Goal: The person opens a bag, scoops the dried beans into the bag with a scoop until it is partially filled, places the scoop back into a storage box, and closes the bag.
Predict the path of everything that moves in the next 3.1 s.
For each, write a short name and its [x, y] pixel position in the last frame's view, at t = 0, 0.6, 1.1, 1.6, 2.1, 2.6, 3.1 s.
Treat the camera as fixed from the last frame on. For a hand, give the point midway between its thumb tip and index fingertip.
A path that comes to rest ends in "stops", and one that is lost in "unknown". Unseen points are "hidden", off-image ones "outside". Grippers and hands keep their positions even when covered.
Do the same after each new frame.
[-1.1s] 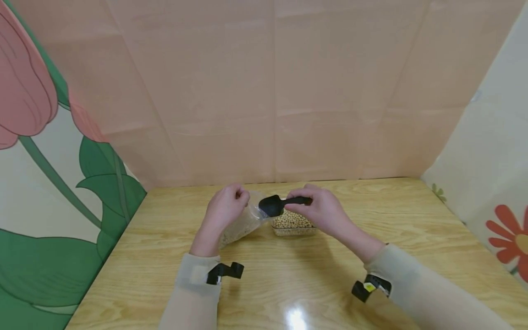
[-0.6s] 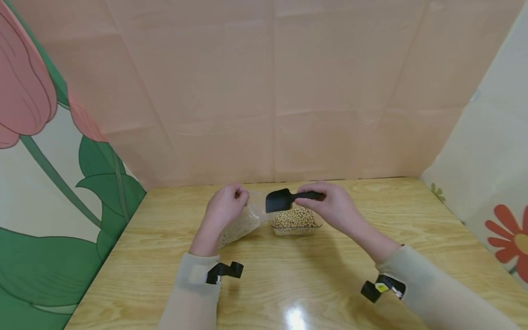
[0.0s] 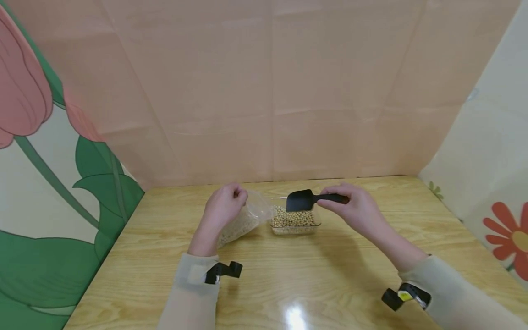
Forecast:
black plastic scoop: [309, 199] [314, 212] [313, 211] [309, 214] [303, 217] [298, 218] [298, 217]
right hand: [328, 199] [331, 208] [328, 208] [323, 210] [318, 215] [313, 216] [313, 216]

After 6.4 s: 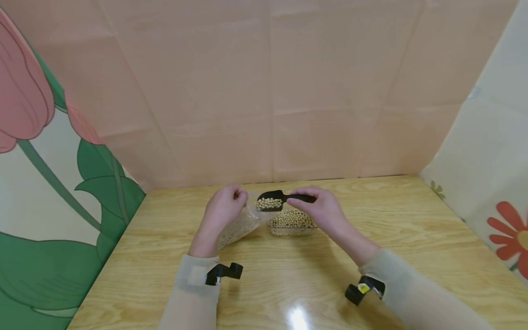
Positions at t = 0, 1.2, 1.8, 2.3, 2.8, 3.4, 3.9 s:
black plastic scoop: hidden [281, 196] [304, 194] [317, 196] [317, 199] [312, 204] [307, 207]

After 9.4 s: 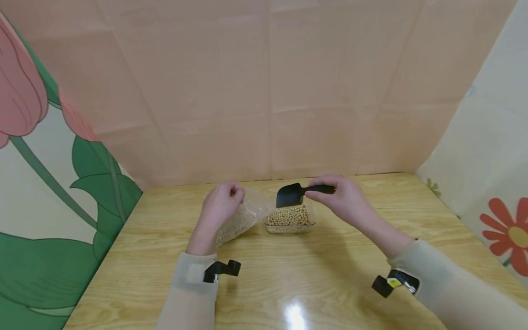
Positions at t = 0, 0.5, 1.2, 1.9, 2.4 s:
black plastic scoop: [298, 193] [313, 197] [315, 204] [309, 210] [304, 215]
right hand: [316, 191] [330, 193] [328, 199] [320, 206] [319, 211]

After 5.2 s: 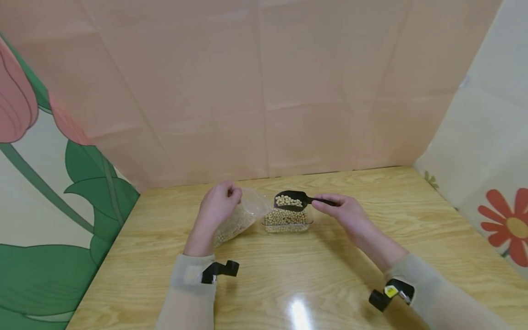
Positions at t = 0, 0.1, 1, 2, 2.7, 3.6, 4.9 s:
black plastic scoop: hidden [299, 200] [275, 195] [270, 194] [289, 192] [313, 196] [303, 201]

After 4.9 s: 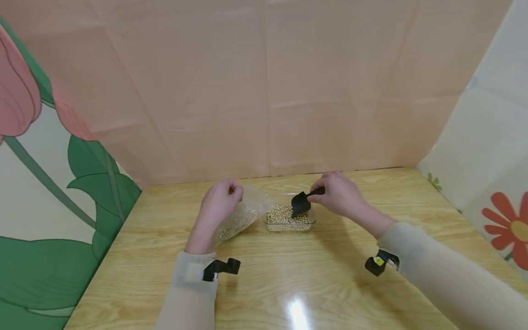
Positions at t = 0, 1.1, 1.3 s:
black plastic scoop: [305, 201] [291, 206] [289, 207]
right hand: [320, 197] [308, 205] [306, 207]

